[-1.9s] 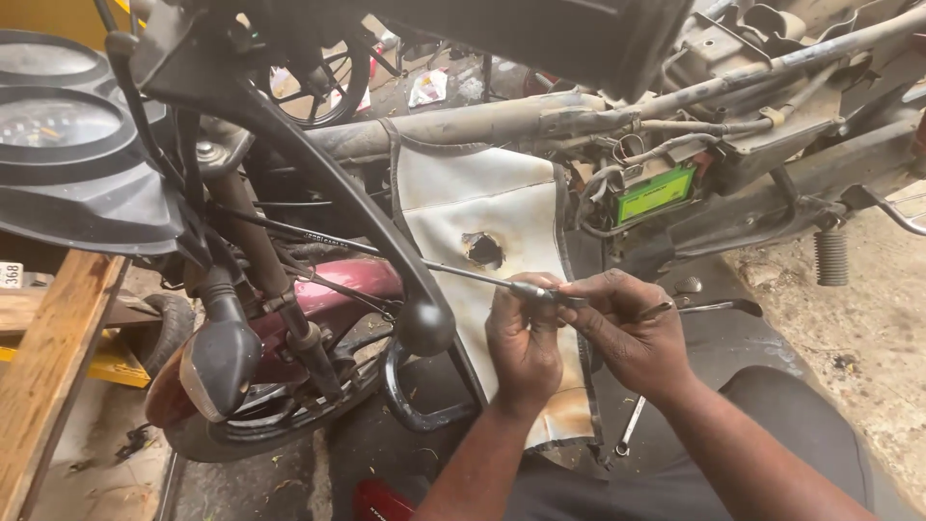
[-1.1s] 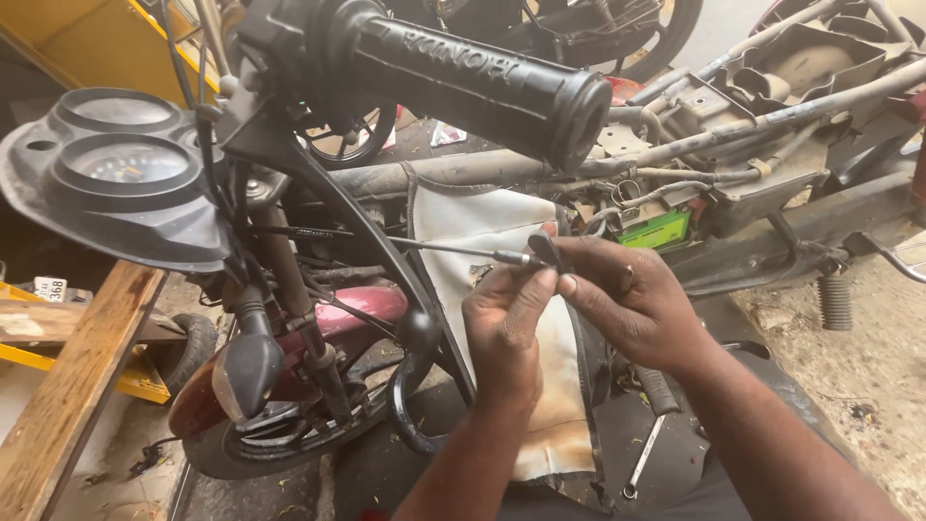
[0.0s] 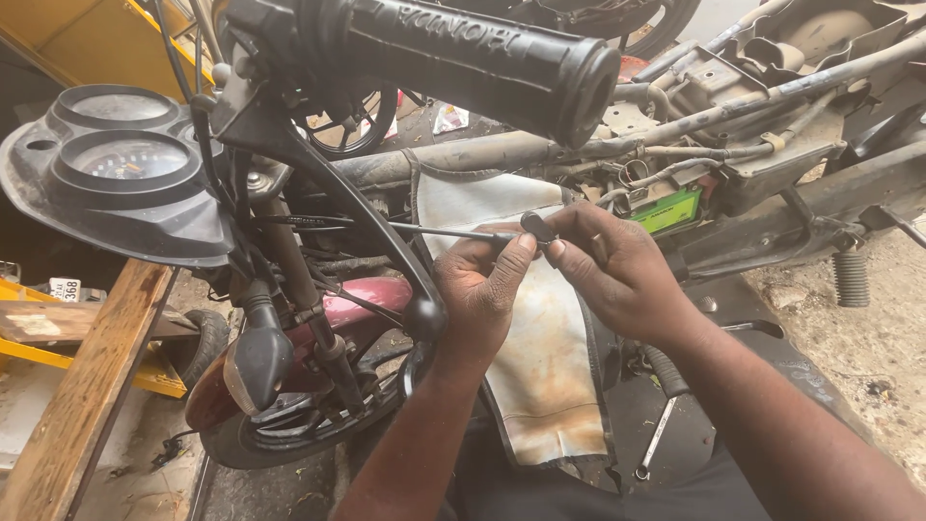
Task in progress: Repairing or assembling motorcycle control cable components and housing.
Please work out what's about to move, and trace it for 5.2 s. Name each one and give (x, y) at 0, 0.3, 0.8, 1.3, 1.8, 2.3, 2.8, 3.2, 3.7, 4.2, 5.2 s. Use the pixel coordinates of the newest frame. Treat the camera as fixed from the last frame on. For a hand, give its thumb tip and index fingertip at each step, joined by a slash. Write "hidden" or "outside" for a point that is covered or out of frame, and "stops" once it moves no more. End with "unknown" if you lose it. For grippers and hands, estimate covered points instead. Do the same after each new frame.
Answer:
black control cable: (431, 230) (428, 227) (389, 229) (394, 228) (400, 234) (384, 230) (382, 227) (386, 229) (384, 224) (391, 229) (382, 243)
small black plastic lever piece: (540, 230) (542, 227) (537, 230) (542, 240) (546, 250) (564, 248) (553, 246) (551, 249) (559, 239) (544, 233) (509, 236)
green-handled screwdriver: (600, 253) (597, 253) (591, 252) (616, 261) (620, 284) (642, 278) (636, 278) (629, 279) (623, 281) (608, 289) (549, 316)
left hand: (526, 240)/(533, 240) (522, 238)/(519, 229) (520, 245)/(512, 231) (522, 248)/(511, 245) (523, 252)/(518, 246) (528, 252)/(527, 244) (527, 252)/(519, 251) (528, 253)/(521, 251) (529, 249)/(530, 232) (544, 254)/(541, 246) (499, 252)/(500, 252)
right hand: (554, 247)/(535, 231) (554, 248)/(538, 231) (546, 254)/(536, 239) (557, 258)/(549, 245) (568, 270)/(563, 257) (567, 277)/(566, 253) (560, 272)/(561, 258) (556, 269)/(552, 260) (575, 255)/(565, 250) (572, 257)/(564, 254) (529, 247)/(534, 264)

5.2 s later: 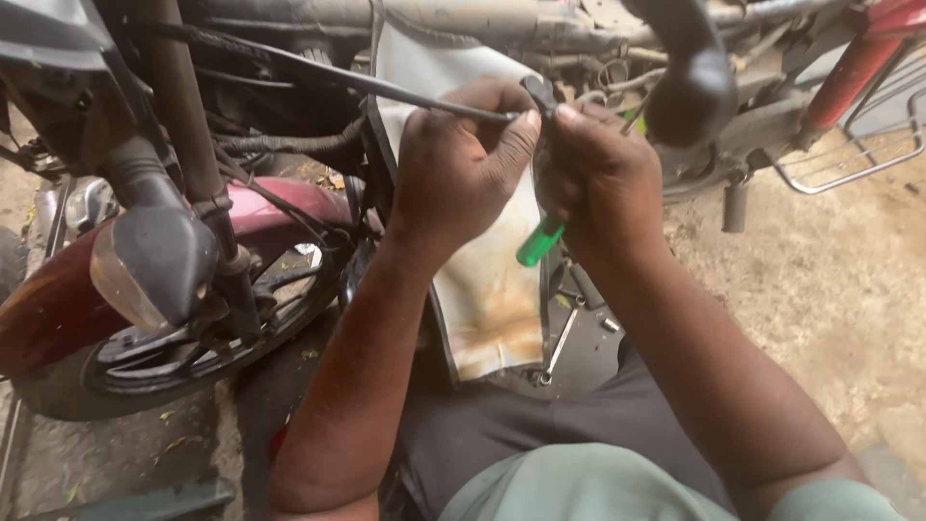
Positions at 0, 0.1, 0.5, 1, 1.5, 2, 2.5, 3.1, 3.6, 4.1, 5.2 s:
black control cable: (369, 85) (368, 96) (337, 130) (368, 74) (310, 73) (385, 109) (394, 119) (391, 110) (376, 151) (358, 76) (415, 78)
small black plastic lever piece: (541, 98) (540, 92) (522, 115) (560, 119) (652, 97) (630, 122) (613, 122) (620, 144) (605, 140) (622, 119) (644, 115)
green-handled screwdriver: (576, 200) (570, 202) (600, 175) (631, 187) (745, 167) (722, 182) (714, 169) (710, 152) (692, 161) (714, 138) (698, 184)
left hand: (532, 115)/(529, 117) (530, 119)/(527, 122) (517, 147)/(514, 147) (545, 155)/(536, 125) (624, 177)/(606, 89) (658, 199)/(619, 153) (657, 176)/(608, 166) (642, 222)/(605, 157) (623, 209)/(574, 184) (649, 222)/(614, 118) (650, 148)/(619, 133)
right hand: (565, 114)/(566, 137) (566, 110)/(561, 128) (553, 122)/(549, 138) (577, 145)/(569, 169) (679, 122)/(663, 149) (664, 145)/(637, 161) (654, 136)/(633, 156) (636, 174)/(583, 171) (626, 161)/(585, 167) (646, 129)/(627, 151) (614, 164)/(632, 147)

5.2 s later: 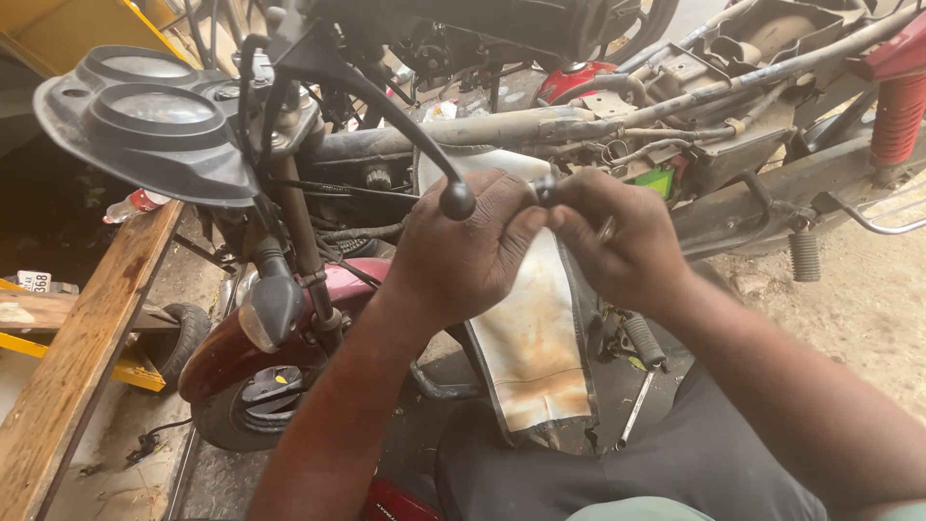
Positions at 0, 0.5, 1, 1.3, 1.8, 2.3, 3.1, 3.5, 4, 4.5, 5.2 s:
black control cable: (383, 192) (389, 196) hidden hidden hidden (399, 252) (333, 271) (389, 303) (349, 276) (342, 279) (356, 261)
small black plastic lever piece: (546, 192) (560, 209) (556, 261) (534, 274) (542, 269) (555, 267) (504, 292) (517, 296) (514, 303) (504, 313) (519, 310)
left hand: (541, 214)/(527, 206) (543, 220)/(533, 214) (537, 264)/(539, 240) (506, 291)/(513, 274) (523, 264)/(530, 255) (539, 274)/(533, 257) (508, 308)/(497, 303) (506, 314)/(497, 311) (507, 312)/(499, 308) (502, 310)/(497, 302) (501, 313)/(507, 294)
right hand: (536, 226)/(551, 213) (576, 215)/(563, 227) (629, 423)/(628, 423) (667, 469)/(669, 473) (643, 437)/(644, 438) (574, 289)/(556, 270) (532, 292)/(508, 283) (531, 290)/(509, 295) (532, 293)/(512, 296) (535, 313)/(512, 307) (541, 329)/(518, 319)

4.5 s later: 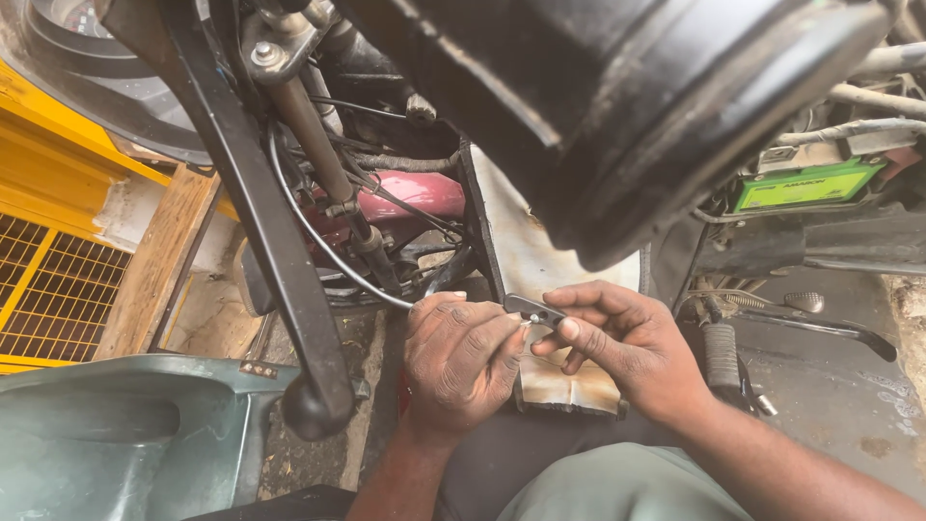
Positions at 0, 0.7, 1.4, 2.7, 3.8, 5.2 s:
black control cable: (333, 255) (348, 241) (397, 240) (408, 305) (263, 268) (272, 271)
small black plastic lever piece: (535, 311) (545, 328) (568, 323) (430, 379) (283, 394) (277, 415)
left hand: (521, 327)/(513, 321) (513, 339)/(524, 322) (517, 332)/(534, 316) (414, 391)/(427, 383) (297, 435)/(257, 405) (281, 423)/(273, 398)
right hand: (570, 327)/(550, 303) (570, 348)/(549, 322) (591, 316)/(568, 311) (475, 390)/(453, 380) (315, 400)/(298, 409) (312, 405)/(288, 396)

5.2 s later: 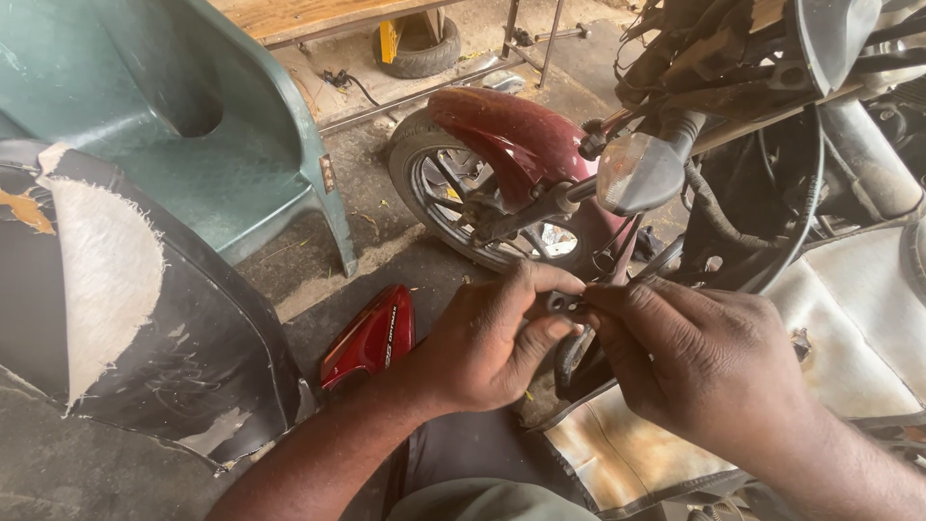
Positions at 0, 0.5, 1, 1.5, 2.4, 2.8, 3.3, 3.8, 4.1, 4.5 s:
black control cable: (803, 232) (804, 231) (804, 233) (805, 246) (795, 241) (813, 256) (800, 249) (808, 238) (779, 233) (772, 238)
small black plastic lever piece: (564, 304) (567, 315) (593, 337) (598, 336) (571, 241) (582, 267) (572, 269) (573, 261) (576, 274) (567, 266)
left hand: (566, 316)/(571, 287) (561, 320)/(559, 302) (594, 350)/(577, 327) (594, 360)/(589, 341) (564, 248)/(581, 260) (577, 276)/(595, 290) (569, 274)/(587, 286) (571, 277)/(591, 276) (574, 276)/(578, 254) (578, 278)/(578, 258)
right hand: (596, 327)/(597, 303) (591, 331)/(607, 311) (617, 347)/(607, 326) (640, 367)/(617, 335) (593, 286)/(603, 254) (615, 331)/(612, 241) (600, 329)/(590, 238) (590, 302)/(624, 272) (597, 295)/(614, 277) (589, 293)/(601, 275)

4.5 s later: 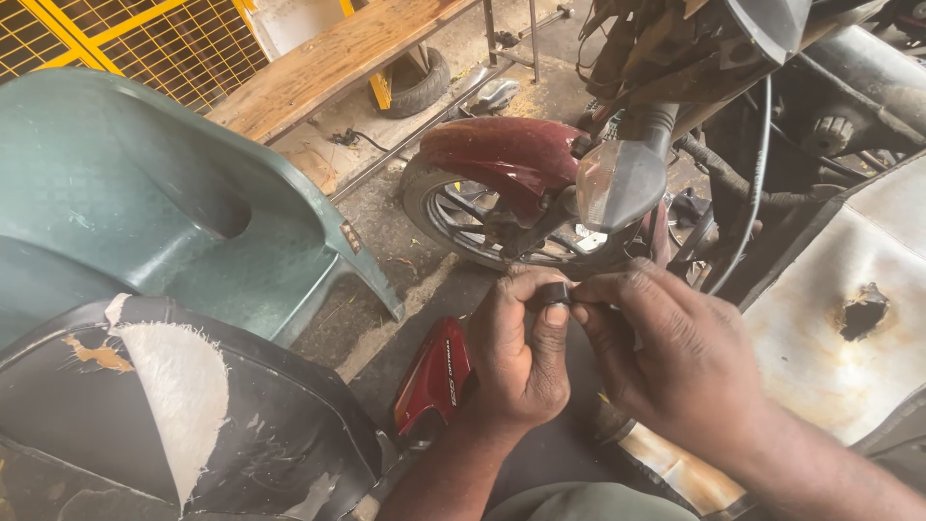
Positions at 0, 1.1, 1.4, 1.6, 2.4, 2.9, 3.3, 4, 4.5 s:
black control cable: (752, 217) (828, 216) (788, 210) (772, 202) (806, 188) (808, 190) (808, 192) (807, 188) (765, 173)
small black plastic lever piece: (551, 294) (551, 291) (559, 300) (559, 302) (559, 312) (555, 307) (550, 304) (553, 310) (544, 307)
left hand: (564, 305)/(562, 282) (539, 298)/(529, 257) (555, 314)/(544, 267) (556, 320)/(546, 273) (559, 333)/(544, 290) (552, 319)/(543, 274) (546, 316)/(539, 265) (541, 316)/(542, 281) (540, 326)/(527, 275)
right hand: (583, 314)/(588, 295) (631, 371)/(657, 348) (620, 395)/(627, 376) (608, 397)/(615, 377) (617, 340)/(628, 324) (617, 353)/(629, 334) (618, 358)/(635, 343) (611, 361)/(630, 348) (597, 363)/(613, 324)

